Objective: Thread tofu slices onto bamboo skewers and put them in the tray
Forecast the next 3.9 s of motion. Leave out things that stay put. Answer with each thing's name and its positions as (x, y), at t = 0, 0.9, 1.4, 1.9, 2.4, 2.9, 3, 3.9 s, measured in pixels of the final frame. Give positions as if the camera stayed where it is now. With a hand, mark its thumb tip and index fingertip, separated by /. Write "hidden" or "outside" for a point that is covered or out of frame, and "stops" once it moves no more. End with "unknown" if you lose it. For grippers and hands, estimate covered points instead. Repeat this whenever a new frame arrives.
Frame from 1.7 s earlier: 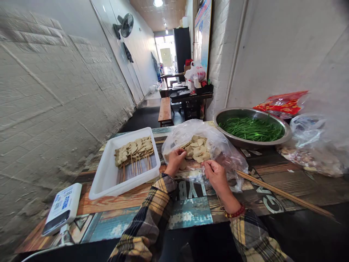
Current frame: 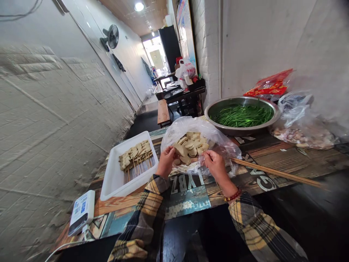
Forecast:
bamboo skewer with tofu slices: (203, 151) (195, 172) stops
tofu slice: (181, 150) (177, 155) (176, 156) (178, 154) (182, 154) (182, 155) stops
left hand: (177, 149)/(177, 150) (180, 154)/(178, 154) (179, 155)/(177, 154) (179, 154)/(177, 154) (181, 155)/(179, 154) (183, 156)/(181, 154) (183, 156)/(181, 154) (181, 155)/(183, 157)
right hand: (204, 153)/(201, 156) (196, 179)/(195, 181) stops

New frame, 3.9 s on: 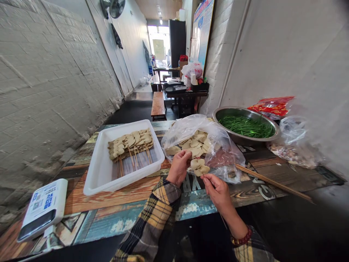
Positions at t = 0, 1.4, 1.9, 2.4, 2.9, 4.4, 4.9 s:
left hand: (194, 152)/(193, 155) (193, 152)/(192, 155) (194, 153)/(192, 156) (195, 153)/(194, 157) (196, 152)/(195, 155) (201, 158)/(196, 157) (197, 155)/(193, 154)
right hand: (204, 178)/(200, 180) (203, 179)/(199, 180) (204, 178)/(200, 180) (204, 177)/(201, 180) (204, 177)/(200, 180) (201, 165)/(199, 166) (211, 179)/(209, 176)

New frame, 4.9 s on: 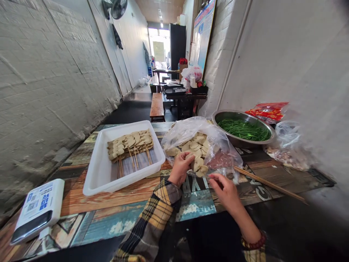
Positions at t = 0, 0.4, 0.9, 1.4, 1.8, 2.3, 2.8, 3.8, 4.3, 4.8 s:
bamboo skewer with tofu slices: (202, 172) (202, 171) (202, 171) (202, 171) (199, 172) (199, 172) (200, 173) (210, 170) (218, 170) (217, 168)
tofu slice: (194, 158) (193, 155) (193, 155) (193, 155) (192, 155) (192, 157) (195, 158) (205, 158) (216, 157) (214, 156)
left hand: (197, 156)/(194, 156) (198, 156)/(197, 157) (201, 159)/(197, 159) (195, 154)/(195, 156) (195, 153)/(196, 154) (195, 153)/(194, 155) (199, 155)/(198, 159) (192, 150)/(193, 150) (186, 149)/(186, 148) unknown
right hand: (211, 180)/(209, 177) (205, 179)/(202, 180) (206, 178)/(202, 179) (205, 180)/(200, 180) (202, 182)/(198, 181) (204, 182)/(200, 186) (204, 181)/(200, 183) (212, 177)/(207, 181) (221, 178)/(215, 180) (220, 177)/(213, 179)

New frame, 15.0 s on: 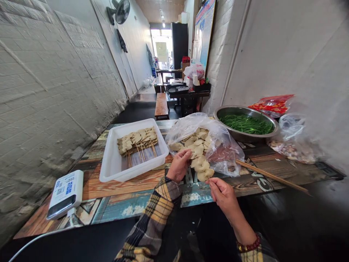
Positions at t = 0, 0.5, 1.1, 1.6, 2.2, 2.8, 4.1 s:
bamboo skewer with tofu slices: (204, 172) (202, 173) (202, 173) (202, 172) (205, 169) (204, 169) (199, 166)
tofu slice: (200, 164) (199, 165) (198, 165) (199, 164) (203, 161) (203, 160) (196, 157)
left hand: (193, 152)/(194, 152) (195, 154)/(193, 157) (192, 153)/(192, 154) (194, 154)/(193, 157) (199, 158)/(198, 159) (197, 155)/(194, 154) (191, 150)/(194, 150)

